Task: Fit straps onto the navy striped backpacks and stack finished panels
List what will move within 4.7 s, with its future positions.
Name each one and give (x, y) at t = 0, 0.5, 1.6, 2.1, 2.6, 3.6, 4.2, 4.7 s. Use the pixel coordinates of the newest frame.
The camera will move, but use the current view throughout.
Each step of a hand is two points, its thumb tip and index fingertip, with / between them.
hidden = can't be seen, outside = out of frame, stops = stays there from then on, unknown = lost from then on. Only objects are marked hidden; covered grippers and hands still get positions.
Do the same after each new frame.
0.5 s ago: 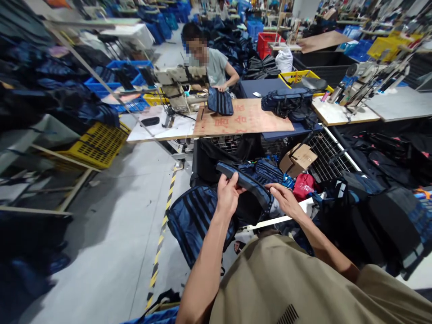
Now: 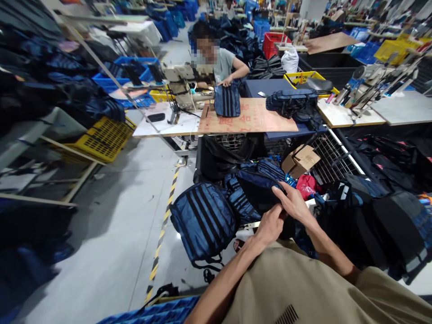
navy striped backpack panel: (262, 193) (275, 191) (265, 203) (261, 205) (278, 189) (257, 186) (270, 218) (252, 204)
left hand: (284, 216)/(289, 215) (272, 224)/(279, 219) (271, 199)/(268, 197) (240, 176)/(235, 179) (244, 204)/(240, 201) (294, 192)/(283, 187) (261, 226)/(258, 224) (213, 194)/(216, 191)
right hand: (274, 188)/(274, 189) (310, 164)/(307, 165) (272, 199)/(275, 208) (274, 208)/(280, 216) (294, 167)/(293, 167) (291, 189)/(286, 189) (291, 217)/(293, 208) (284, 208)/(291, 202)

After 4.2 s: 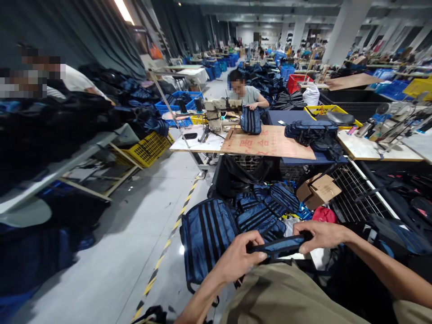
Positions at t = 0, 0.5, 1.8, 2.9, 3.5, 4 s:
navy striped backpack panel: (277, 249) (261, 233) (280, 234) (260, 231) (203, 219) (214, 238)
left hand: (264, 256)/(262, 253) (223, 212)/(227, 210) (218, 301)/(221, 285) (189, 293)/(201, 268) (135, 210)/(136, 206) (204, 231)/(200, 221)
right hand: (299, 253)/(302, 243) (290, 241)/(299, 235) (319, 169)/(313, 166) (293, 203)/(290, 199) (233, 204)/(239, 208) (237, 220)/(238, 220)

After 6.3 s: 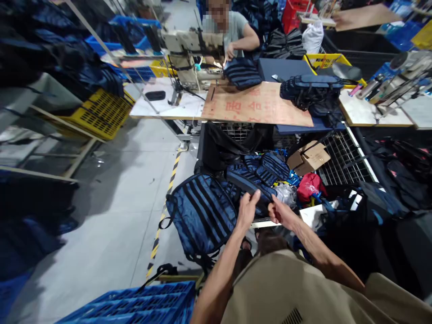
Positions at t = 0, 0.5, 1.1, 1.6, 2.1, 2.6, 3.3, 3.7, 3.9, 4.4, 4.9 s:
navy striped backpack panel: (252, 192) (253, 205) (269, 203) (267, 220) (314, 186) (307, 178) (314, 237) (283, 229) (282, 233) (278, 187) (291, 215)
left hand: (259, 191)/(260, 194) (235, 175)/(233, 180) (283, 219)/(277, 218) (254, 183)/(251, 189) (207, 215)/(196, 206) (262, 202)/(254, 190) (329, 263)/(315, 255) (250, 229)/(255, 228) (223, 214)/(236, 215) (238, 193)/(238, 192) (274, 218)/(263, 221)
right hand: (271, 194)/(271, 208) (272, 211)/(272, 213) (271, 194)/(279, 206) (268, 213)/(268, 215) (329, 165)/(324, 166) (313, 189)/(307, 183) (319, 218)/(306, 213) (309, 247)/(310, 231) (312, 246)/(318, 233) (314, 167)/(319, 174) (312, 194)/(295, 181)

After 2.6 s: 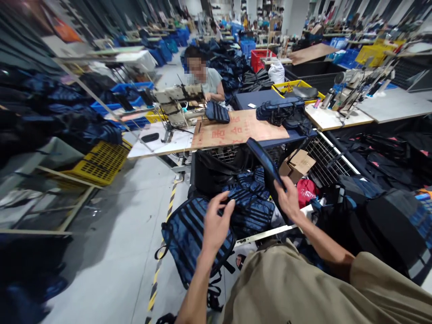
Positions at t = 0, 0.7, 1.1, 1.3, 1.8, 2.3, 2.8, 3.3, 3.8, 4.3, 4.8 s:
navy striped backpack panel: (269, 176) (277, 220) (252, 218) (248, 219) (248, 187) (258, 205) (271, 192) (240, 210) (233, 221) (232, 216) (184, 219)
left hand: (231, 199)/(228, 193) (282, 233)/(274, 231) (222, 222)/(227, 221) (199, 213)/(209, 211) (211, 196)/(212, 195) (239, 209)/(234, 214) (217, 246)/(217, 244) (180, 233)/(191, 227) (185, 244)/(180, 236) (150, 291)/(160, 281) (41, 260)/(37, 264)
right hand: (275, 183)/(273, 180) (275, 202)/(272, 204) (274, 229)/(279, 218) (271, 224)/(279, 216) (272, 166)/(279, 171) (268, 185)/(252, 177) (294, 143)/(290, 136) (273, 192)/(266, 187) (260, 202)/(253, 202) (256, 199)/(261, 198) (215, 205)/(225, 204)

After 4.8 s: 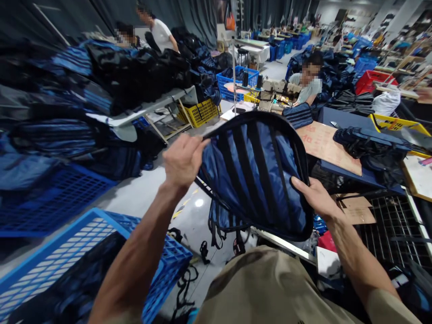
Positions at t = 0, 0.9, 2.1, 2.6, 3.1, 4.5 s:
navy striped backpack panel: (257, 176) (232, 189) (228, 195) stops
navy striped backpack panel: hidden hidden hidden hidden (292, 188) (291, 198)
left hand: (209, 143)/(202, 145) (209, 176)/(200, 169) (234, 201)/(235, 191) (236, 199)/(234, 190) (258, 202)/(255, 192) (291, 189)/(283, 191)
right hand: (293, 180)/(291, 186) (259, 180)/(260, 182) unknown

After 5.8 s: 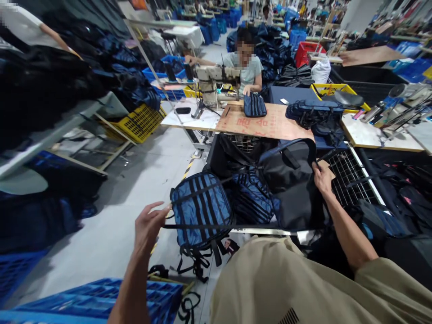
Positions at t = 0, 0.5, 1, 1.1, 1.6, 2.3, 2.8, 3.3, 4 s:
navy striped backpack panel: (290, 183) (244, 191) (281, 207) (279, 214) (256, 204) (262, 193) (272, 210) (264, 195) (251, 211)
left hand: (178, 202)/(172, 201) (244, 178)/(241, 176) (292, 218)/(288, 209) (285, 228)/(279, 225) (222, 193)/(226, 193) (227, 192)/(234, 180) unknown
right hand: (311, 163)/(308, 169) (259, 214)/(258, 198) (295, 186)/(285, 171) (291, 190)/(286, 179) (281, 216)/(285, 211) (292, 176)/(300, 178) (297, 178)/(294, 173) (328, 170)/(320, 169) (288, 198)/(280, 197)

